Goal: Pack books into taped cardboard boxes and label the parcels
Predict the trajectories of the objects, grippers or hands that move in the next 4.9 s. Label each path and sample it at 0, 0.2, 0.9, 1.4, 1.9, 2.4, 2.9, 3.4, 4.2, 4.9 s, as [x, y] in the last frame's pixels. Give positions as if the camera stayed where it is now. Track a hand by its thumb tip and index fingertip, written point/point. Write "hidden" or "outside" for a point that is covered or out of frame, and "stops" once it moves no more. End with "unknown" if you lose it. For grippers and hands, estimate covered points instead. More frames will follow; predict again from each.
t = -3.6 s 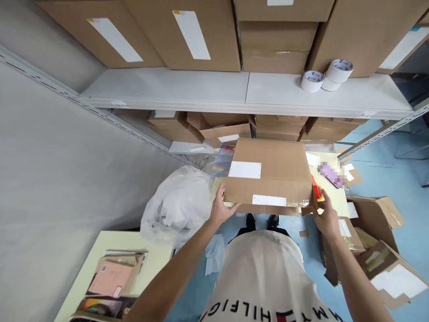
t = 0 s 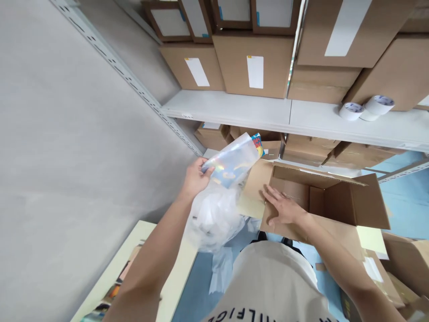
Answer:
brown cardboard box with white labels: [315, 204] [312, 197] [312, 204] [310, 203] [315, 195] [316, 185] [316, 188] [308, 185] [308, 184] [304, 185]
colorful book in translucent wrap: [233, 161] [243, 161] [321, 189] [305, 195] [299, 187] [299, 187] [299, 187] [299, 187] hidden hidden
left hand: [212, 167]/[208, 167] [215, 166]/[210, 163] [291, 177]/[293, 177] [290, 189]/[292, 184] [264, 180]/[253, 158] [273, 180]/[270, 167] [289, 171]/[285, 151] [269, 171]/[281, 158] [267, 181]/[265, 171] [287, 195]/[285, 174]
right hand: [270, 224]/[261, 192] [312, 213]/[317, 190] [337, 221]/[363, 204] [338, 225]/[356, 203] [348, 211]/[355, 196] [348, 179]/[355, 162] [361, 183]/[369, 165] [355, 217]/[339, 199] [345, 180]/[361, 159] [333, 183]/[329, 177]

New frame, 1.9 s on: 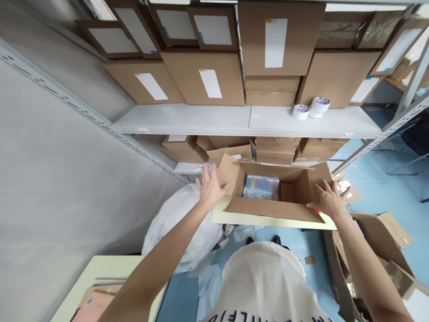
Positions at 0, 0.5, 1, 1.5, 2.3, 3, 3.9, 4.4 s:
brown cardboard box with white labels: [276, 190] [277, 181] [279, 183] [273, 182] [272, 181] [268, 183] [263, 169] [267, 178]
blue and orange tape dispenser: [318, 211] [318, 211] [318, 211] [318, 211] [318, 211] [318, 211] [310, 199] [327, 175]
left hand: [229, 184]/[216, 164] [236, 183]/[234, 170] [253, 172]/[249, 154] [236, 175]/[247, 161] [236, 185]/[234, 176] [254, 195]/[251, 175] [265, 188]/[252, 169] [261, 202]/[258, 176]
right hand: [309, 199]/[315, 185] [306, 170]/[311, 155] [317, 172]/[322, 156] [317, 204]/[304, 190] [302, 172]/[315, 151] [295, 177]/[293, 172] [301, 205]/[306, 205] [333, 173]/[336, 185]

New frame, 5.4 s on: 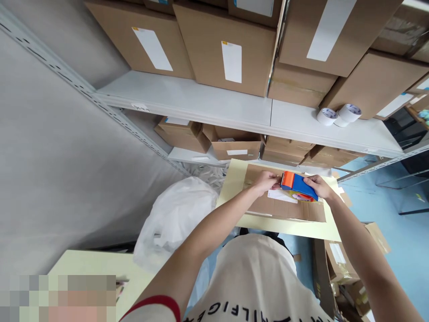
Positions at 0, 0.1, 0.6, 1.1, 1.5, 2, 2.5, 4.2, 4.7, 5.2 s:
brown cardboard box with white labels: [285, 194] [285, 194] [285, 194] [282, 195] [284, 195] [288, 190] [288, 188] [288, 181] [277, 185] [275, 194]
blue and orange tape dispenser: [298, 187] [297, 185] [303, 188] [302, 190] [304, 190] [342, 196] [343, 194] [325, 207] [326, 213] [326, 213]
right hand: [302, 178]/[306, 189] [300, 177]/[305, 188] [301, 182]/[310, 192] [300, 183]/[310, 194] [300, 181]/[310, 192] [336, 190]/[341, 199] [337, 192]/[340, 199] [308, 204]/[316, 188] [303, 194]/[302, 188] [305, 199]/[305, 195]

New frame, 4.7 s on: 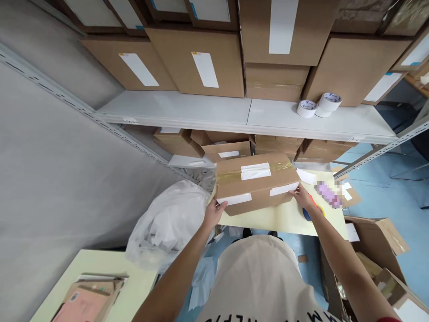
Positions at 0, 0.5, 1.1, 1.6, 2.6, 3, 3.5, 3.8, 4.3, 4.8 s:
brown cardboard box with white labels: [256, 182] [256, 192] [257, 186] [274, 184] [281, 195] [273, 194] [268, 191] [265, 190] [263, 194] [261, 195]
blue and orange tape dispenser: [313, 210] [313, 210] [312, 206] [314, 203] [306, 233] [294, 235] [287, 237] [296, 216] [297, 191] [290, 217]
left hand: [227, 199]/[223, 192] [228, 179]/[225, 174] [264, 186]/[266, 176] [307, 191]/[307, 184] [289, 201]/[288, 202] [281, 210]/[279, 210] unknown
right hand: [288, 191]/[289, 184] [288, 196]/[291, 191] [302, 211]/[308, 209] [308, 211]/[309, 216] [307, 230]/[297, 241] [295, 233]/[284, 244] [288, 235]/[280, 243] [296, 214]/[290, 214] [298, 189]/[294, 188] [292, 225]/[292, 207]

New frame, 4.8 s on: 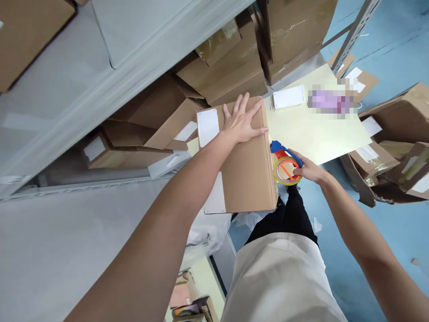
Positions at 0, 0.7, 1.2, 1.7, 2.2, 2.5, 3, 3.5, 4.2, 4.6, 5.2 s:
brown cardboard box with white labels: [238, 158] [226, 143] [224, 150] [212, 155] [215, 154] [212, 159] [221, 162] [223, 158] [222, 151] [208, 154] [207, 153]
blue and orange tape dispenser: [286, 164] [285, 140] [289, 176] [276, 135] [286, 194] [280, 168] [263, 124] [280, 162] [284, 162] [285, 176] [286, 197]
left hand: [266, 131]/[261, 100] [267, 169]/[267, 140] [271, 150]/[259, 126] [272, 164]/[267, 138] [274, 158]/[266, 137] [261, 136]/[242, 107] [253, 165]/[244, 128] [254, 157]/[241, 120] [238, 132]/[206, 116] [274, 163]/[265, 133] [275, 156]/[265, 133]
right hand: [293, 169]/[287, 147] [292, 147]/[280, 129] [294, 187]/[294, 162] [283, 140]/[275, 122] [292, 205]/[289, 179] [281, 175]/[280, 157] [269, 130]/[262, 116] [287, 171]/[282, 148] [287, 171]/[287, 151] unknown

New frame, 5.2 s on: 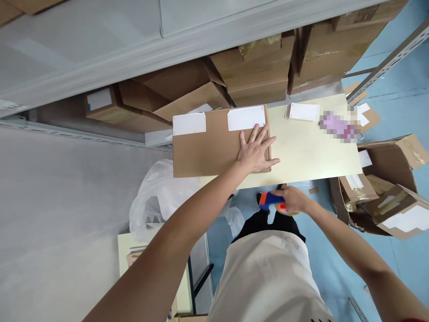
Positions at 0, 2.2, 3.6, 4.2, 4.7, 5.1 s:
brown cardboard box with white labels: [221, 141] [216, 134] [233, 147] [235, 144] [240, 152] [234, 146]
blue and orange tape dispenser: [276, 202] outside outside stops
right hand: [283, 205]/[272, 188] outside [217, 167]/[218, 167] [254, 174]/[273, 152] [281, 145]/[280, 131] [270, 138]/[274, 118]

